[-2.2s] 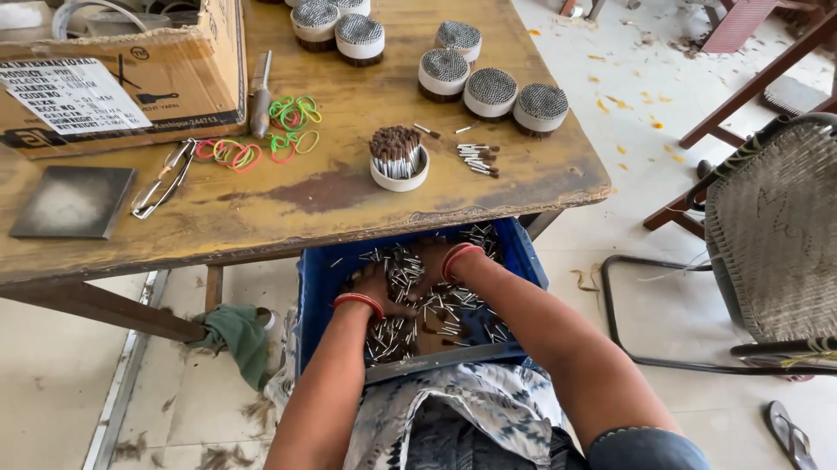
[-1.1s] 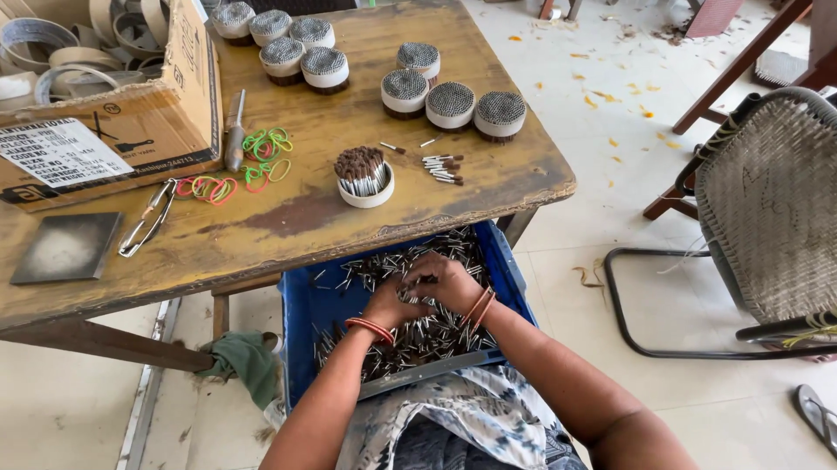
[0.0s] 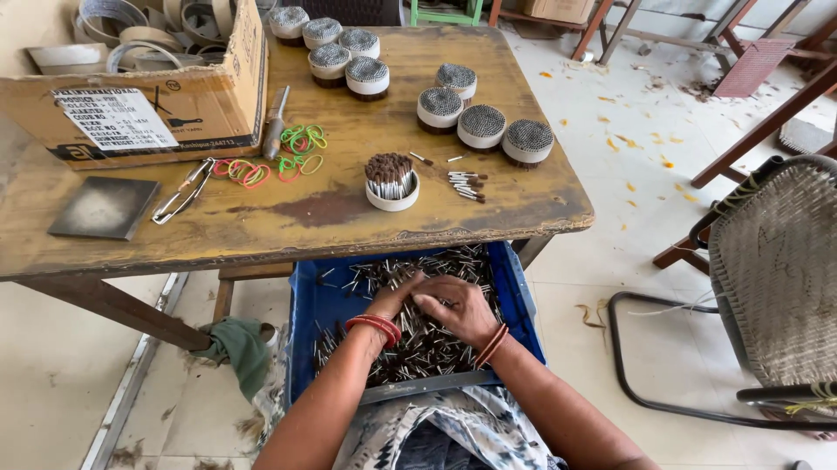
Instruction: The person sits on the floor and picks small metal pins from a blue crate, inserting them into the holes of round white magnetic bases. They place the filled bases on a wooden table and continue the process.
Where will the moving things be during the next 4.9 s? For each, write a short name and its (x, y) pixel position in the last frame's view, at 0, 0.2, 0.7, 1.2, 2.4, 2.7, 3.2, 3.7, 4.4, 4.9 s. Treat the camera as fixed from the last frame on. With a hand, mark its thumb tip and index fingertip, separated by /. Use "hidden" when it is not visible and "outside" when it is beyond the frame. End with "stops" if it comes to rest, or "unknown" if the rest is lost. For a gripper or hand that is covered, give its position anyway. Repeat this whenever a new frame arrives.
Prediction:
left hand: (414, 269)/(423, 277) (432, 306)/(417, 266) (417, 265)/(421, 272) (438, 311)/(432, 289) (428, 287)/(429, 279) (423, 288)/(429, 286) (406, 265)/(413, 266) (421, 280)/(422, 274) (426, 276)/(428, 273) (427, 296)/(411, 260)
right hand: (423, 299)/(423, 286) (421, 294)/(421, 268) (431, 300)/(427, 284) (438, 289)/(434, 279) (443, 288)/(434, 276) (406, 323)/(408, 273) (410, 325)/(393, 306) (421, 305)/(420, 292) (446, 284)/(440, 272) (417, 300)/(413, 276)

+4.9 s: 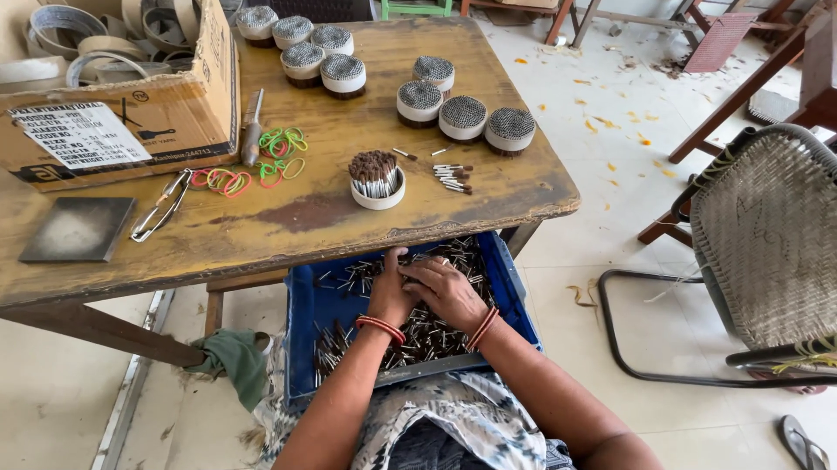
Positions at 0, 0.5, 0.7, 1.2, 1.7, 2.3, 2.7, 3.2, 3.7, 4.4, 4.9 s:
bunch of metal pins with brown bristle tips: (409, 274) (408, 271) (408, 274) (407, 276) (406, 271) (409, 277) (413, 294) (402, 274) (399, 278) (412, 296) (408, 280)
left hand: (421, 284)/(402, 250) (415, 278)/(404, 268) (421, 287)/(414, 273) (417, 267)/(419, 262) (427, 280)/(424, 272) (428, 285)/(422, 272) (425, 286)/(428, 274) (425, 283)/(423, 273) (396, 256)/(400, 257) (428, 289)/(431, 276) (423, 287)/(413, 269)
right hand: (411, 288)/(406, 265) (419, 295)/(403, 281) (415, 291)/(404, 277) (422, 282)/(421, 270) (435, 273)/(429, 262) (429, 275)/(421, 266) (403, 314)/(401, 255) (425, 286)/(414, 273) (419, 303)/(391, 287) (408, 318)/(397, 264) (416, 289)/(404, 270)

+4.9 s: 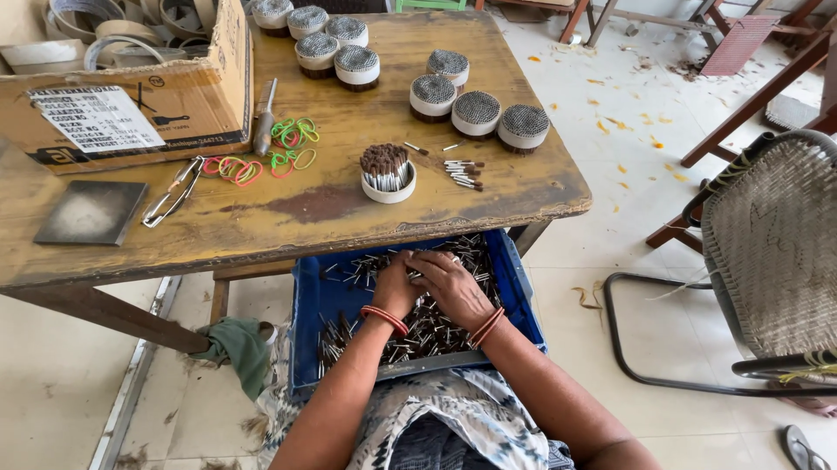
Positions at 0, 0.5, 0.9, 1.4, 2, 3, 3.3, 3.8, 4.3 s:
left hand: (427, 282)/(418, 264) (420, 261)/(420, 254) (431, 285)/(435, 273) (428, 276)/(424, 265) (436, 292)/(440, 275) (410, 257)/(411, 253) (415, 256)/(414, 255) (443, 295)/(448, 283) (436, 287)/(434, 273)
right hand: (421, 284)/(409, 265) (433, 272)/(433, 260) (413, 306)/(412, 247) (430, 277)/(421, 267) (418, 309)/(405, 258) (431, 292)/(411, 283) (433, 291)/(426, 277) (415, 319)/(413, 258) (438, 281)/(431, 266)

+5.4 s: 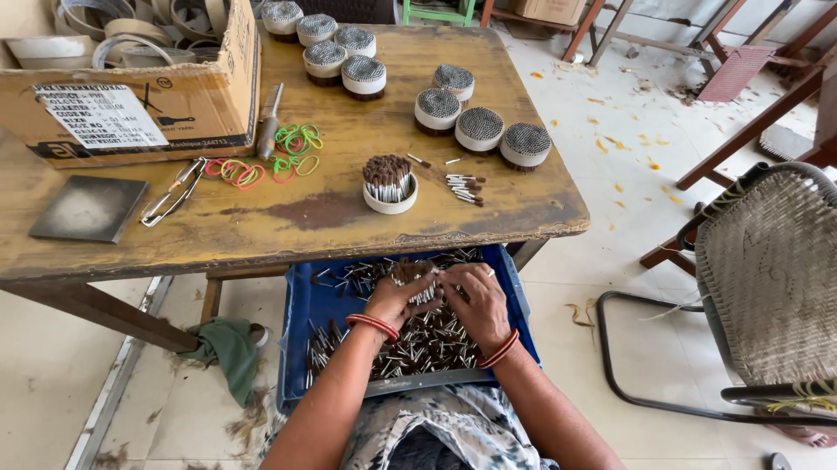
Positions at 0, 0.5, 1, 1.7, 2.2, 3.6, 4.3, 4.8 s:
left hand: (429, 277)/(428, 270) (439, 296)/(440, 276) (426, 278)/(424, 265) (431, 285)/(432, 274) (429, 277)/(433, 265) (429, 281)/(431, 267) (434, 281)/(438, 272) (417, 268)/(416, 254)
right hand: (440, 288)/(440, 279) (414, 320)/(417, 254) (439, 283)/(441, 275) (439, 283)/(434, 272) (444, 280)/(441, 267) (413, 311)/(406, 269) (444, 268)/(441, 264) (433, 291)/(420, 277)

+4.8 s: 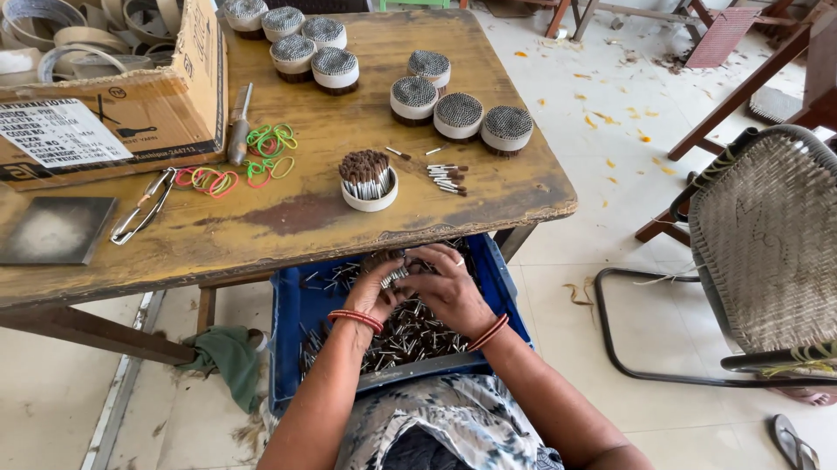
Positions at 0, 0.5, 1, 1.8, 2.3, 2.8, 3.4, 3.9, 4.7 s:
bunch of metal pins with brown bristle tips: (394, 274) (410, 273) (418, 279) (408, 287) (419, 277) (424, 281) (432, 278) (405, 291) (418, 279)
left hand: (402, 263)/(400, 249) (420, 273)/(422, 265) (435, 293)/(436, 274) (425, 288)/(430, 271) (431, 287)/(420, 249) (434, 296)/(425, 241) (442, 299)/(434, 246) (413, 275)/(415, 261) (431, 290)/(415, 251)
right hand: (416, 286)/(402, 273) (431, 261)/(428, 258) (431, 259)/(425, 257) (397, 314)/(391, 255) (423, 268)/(420, 260) (425, 266)/(422, 262) (437, 258)/(432, 257) (395, 312)/(392, 265) (421, 267)/(420, 260)

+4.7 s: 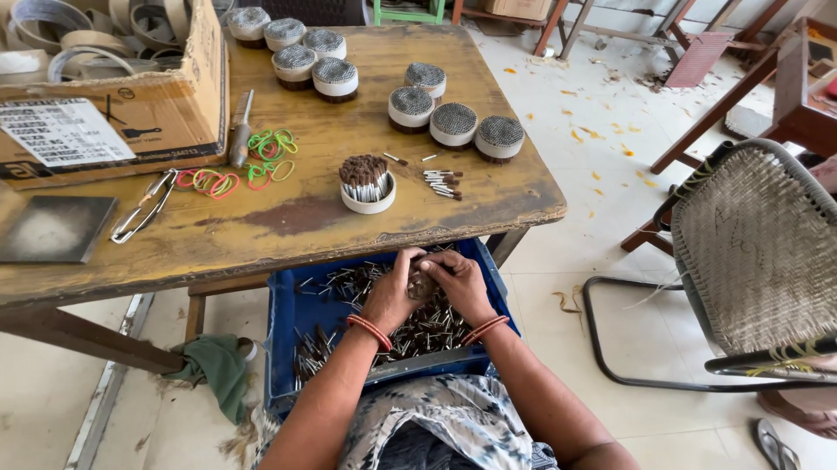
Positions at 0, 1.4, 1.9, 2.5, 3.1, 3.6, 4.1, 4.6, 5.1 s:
bunch of metal pins with brown bristle tips: (418, 281) (429, 291) (432, 293) (399, 268) (403, 269) (402, 270) (395, 270) (406, 287) (408, 292)
left hand: (431, 291)/(416, 253) (437, 302)/(427, 245) (442, 308)/(434, 242) (417, 273)/(415, 265) (421, 278)/(412, 262) (426, 288)/(414, 270) (409, 265)/(405, 259) (425, 291)/(429, 273) (422, 286)/(422, 270)
right hand: (422, 268)/(420, 262) (423, 273)/(423, 267) (428, 268)/(424, 268) (428, 271)/(426, 259) (423, 278)/(422, 266) (424, 275)/(427, 273) (430, 270)/(433, 263) (399, 317)/(393, 258) (403, 310)/(390, 265)

